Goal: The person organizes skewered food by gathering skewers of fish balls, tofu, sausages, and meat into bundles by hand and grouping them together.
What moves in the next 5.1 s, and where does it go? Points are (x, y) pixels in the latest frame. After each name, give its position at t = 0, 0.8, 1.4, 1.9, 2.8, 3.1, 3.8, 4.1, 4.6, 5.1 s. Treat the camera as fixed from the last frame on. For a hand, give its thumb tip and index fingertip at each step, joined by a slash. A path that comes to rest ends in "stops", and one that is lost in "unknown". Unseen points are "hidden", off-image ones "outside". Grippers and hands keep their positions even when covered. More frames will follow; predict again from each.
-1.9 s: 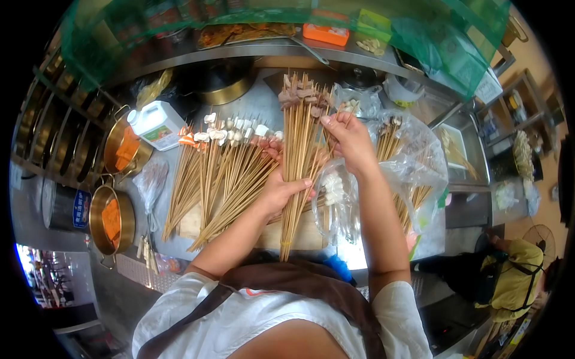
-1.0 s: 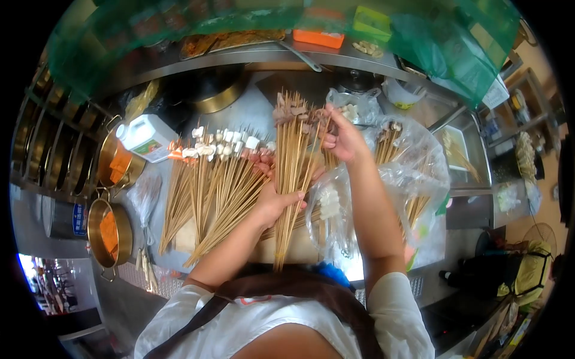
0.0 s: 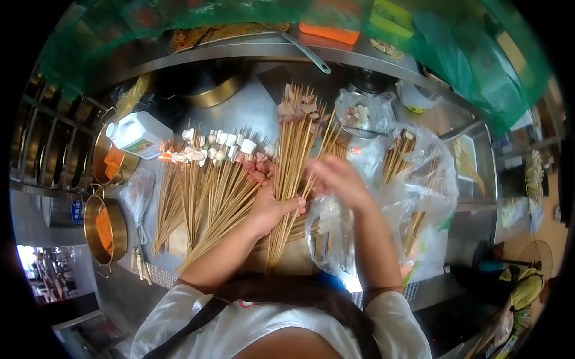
bundle of meat skewers: (290, 168) (271, 166) (275, 158) (281, 157) (283, 155) (284, 153) (295, 155) (295, 158) (295, 159) (297, 153)
bamboo skewer: hidden hidden hidden hidden (297, 168) (323, 161) hidden hidden hidden hidden
bamboo skewer: hidden hidden hidden hidden hidden hidden hidden (305, 184) (273, 198) (268, 200)
left hand: (302, 202)/(301, 186) (273, 185)/(287, 182) (281, 175)/(290, 165) (287, 166)/(294, 167) (296, 155)/(295, 153) (297, 154)/(297, 151) (310, 162)/(310, 156) (308, 164)/(310, 156) (303, 163)/(311, 153) (305, 167)/(316, 157)
right hand: (318, 157)/(313, 166) (330, 146)/(341, 147) (308, 108)/(317, 90) (308, 90)/(309, 93) (303, 105)/(308, 105) (340, 85)/(339, 85) (351, 84)/(349, 80) (322, 101)/(324, 97) (315, 95)/(318, 95) (322, 86)/(326, 94)

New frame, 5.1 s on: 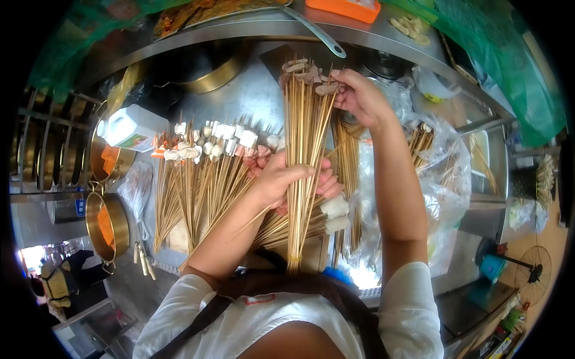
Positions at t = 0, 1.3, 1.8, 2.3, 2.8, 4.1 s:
bundle of meat skewers: (303, 153) (287, 156) (295, 154) (284, 151) (257, 159) (270, 165)
bamboo skewer: (270, 208) (257, 227) (280, 198) (300, 161) (325, 135) hidden
left hand: (312, 171)/(325, 158) (302, 164)/(302, 165) (312, 169)/(312, 164) (299, 167)/(304, 148) (274, 167)/(276, 160) (282, 171)/(287, 167)
right hand: (334, 71)/(338, 81) (408, 67)/(398, 73) (332, 116)/(329, 126) (336, 96)/(331, 105) (311, 98)/(316, 110) (366, 120)/(372, 128)

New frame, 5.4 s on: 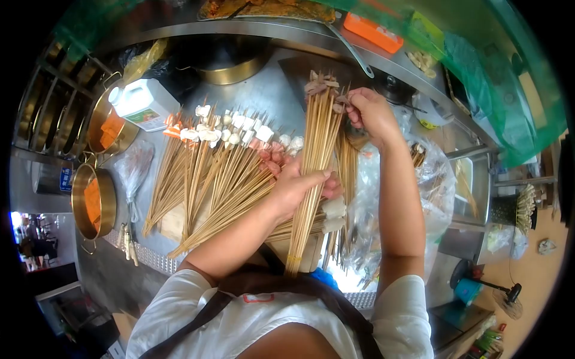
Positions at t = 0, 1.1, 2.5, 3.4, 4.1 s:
left hand: (328, 170)/(329, 161) (327, 180)/(327, 169) (325, 188)/(332, 174) (334, 186)/(339, 175) (321, 184)/(333, 168)
right hand: (350, 95)/(346, 98) (335, 132)/(337, 142) (356, 103)/(349, 105) (374, 108)/(372, 102) (396, 105)/(391, 97)

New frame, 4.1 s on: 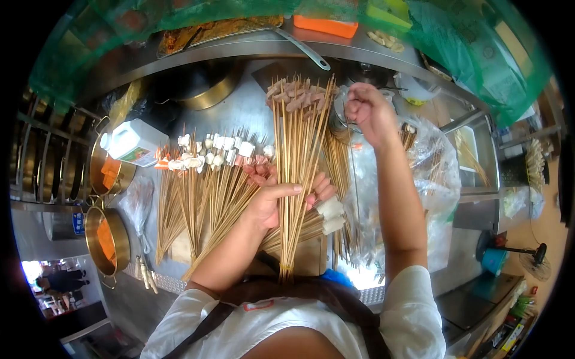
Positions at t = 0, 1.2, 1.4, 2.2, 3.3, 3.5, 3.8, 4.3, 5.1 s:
bundle of meat skewers: (295, 166) (287, 166) (285, 171) (306, 171) (289, 172) (284, 174) (292, 184) (274, 179) (277, 173)
few bare bamboo skewers: (315, 153) (339, 169) (336, 161) (337, 160) (316, 158) (312, 159) (321, 168) (349, 159) hidden
left hand: (299, 189)/(312, 170) (302, 183)/(303, 172) (300, 188)/(304, 173) (324, 200)/(324, 179) (311, 192)/(311, 175) (305, 193)/(302, 183) (311, 197)/(308, 187) (284, 189)/(290, 179) (262, 168)/(297, 185)
right hand: (366, 91)/(358, 84) (362, 106)/(360, 115) (353, 104)/(350, 115) (350, 97)/(347, 102) (350, 154)/(358, 152) (344, 167)/(352, 160) (323, 145)/(316, 153) (349, 167)/(351, 166) (283, 151)/(288, 148)

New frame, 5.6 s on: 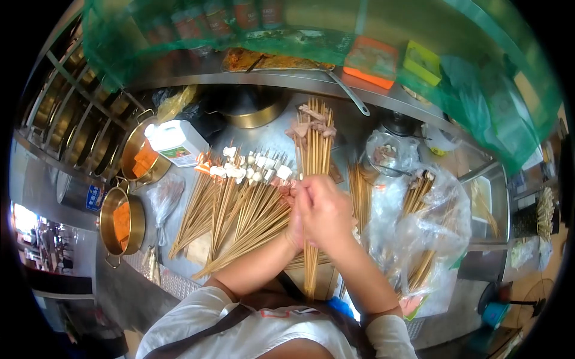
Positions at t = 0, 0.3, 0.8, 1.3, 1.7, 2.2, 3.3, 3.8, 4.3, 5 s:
bundle of meat skewers: (313, 182) (310, 183) (321, 189) (330, 192) (334, 193) (342, 201) (342, 207) (328, 199) (325, 191) (326, 186)
bamboo skewer: hidden hidden hidden hidden hidden hidden (361, 233) (349, 199) (345, 192) (346, 187)
left hand: (308, 183)/(334, 215) (308, 185)/(326, 224) (283, 186)/(323, 189) (329, 211)/(334, 196) (328, 205)/(345, 202) (322, 206)/(346, 195) (352, 236)/(353, 212) (339, 222)/(337, 200) (340, 211)/(338, 193) (341, 206)/(340, 189)
right hand: (302, 190)/(308, 185) (305, 186)/(314, 177) (332, 170)/(337, 170) (350, 187)/(366, 174) (346, 187)/(351, 173) (336, 197)/(376, 169) (393, 158)/(397, 150) (400, 145)/(395, 148) (383, 162)/(383, 156) (381, 162)/(378, 160)

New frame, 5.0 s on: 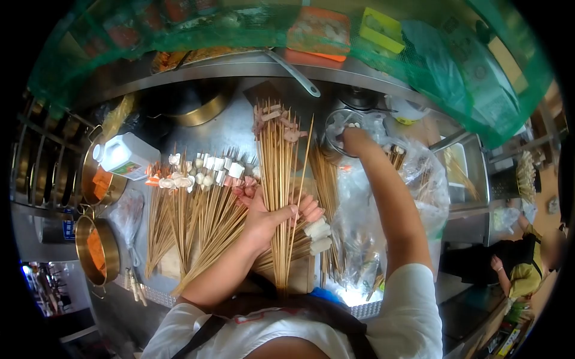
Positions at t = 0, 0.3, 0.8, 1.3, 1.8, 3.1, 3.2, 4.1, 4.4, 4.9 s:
bundle of meat skewers: (279, 186) (278, 185) (278, 186) (279, 186) (278, 183) (287, 185) (295, 188) (276, 216) (279, 223) (284, 220)
bamboo skewer: (302, 184) (300, 184) (300, 185) (303, 185) (301, 181) (312, 185) (316, 190) hidden hidden hidden
left hand: (299, 207)/(295, 186) (295, 209)/(294, 188) (295, 208)/(292, 189) (297, 208)/(296, 190) (296, 205)/(291, 188) (306, 208)/(303, 195) (308, 213)/(305, 198) (278, 244)/(302, 225) (276, 249)/(305, 233) (293, 246)/(307, 227)
right hand: (343, 141)/(339, 139) (337, 142)/(338, 135) (351, 148)/(357, 144) (360, 141)/(360, 142) (348, 123)/(347, 113) (335, 153)/(338, 157) (315, 172)/(317, 183) (311, 176)/(323, 157) (314, 154)/(318, 141) (336, 141)/(330, 136)

